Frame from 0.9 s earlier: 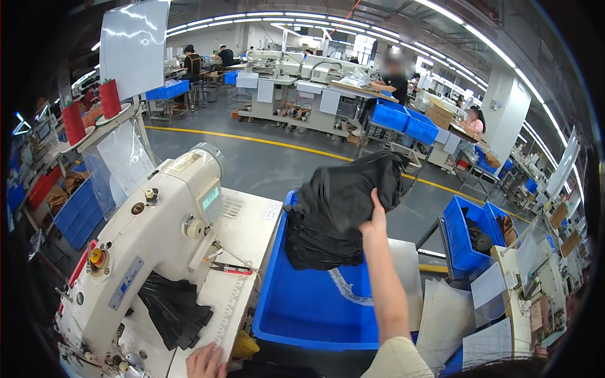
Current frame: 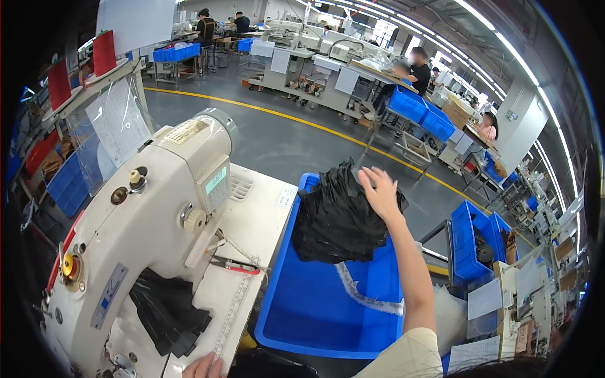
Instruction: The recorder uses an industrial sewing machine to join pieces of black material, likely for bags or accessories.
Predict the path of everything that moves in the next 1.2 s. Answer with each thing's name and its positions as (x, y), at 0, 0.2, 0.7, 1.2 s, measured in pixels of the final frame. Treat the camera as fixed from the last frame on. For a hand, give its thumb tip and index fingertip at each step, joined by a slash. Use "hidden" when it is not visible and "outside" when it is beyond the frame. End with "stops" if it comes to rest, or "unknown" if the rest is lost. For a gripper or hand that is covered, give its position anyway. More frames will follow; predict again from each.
left hand: (222, 375)/(218, 363) outside/(218, 365) (229, 373)/(221, 357) outside
right hand: (358, 183)/(365, 172) (337, 210)/(344, 195) (359, 171)/(358, 156) (290, 315)/(271, 285)

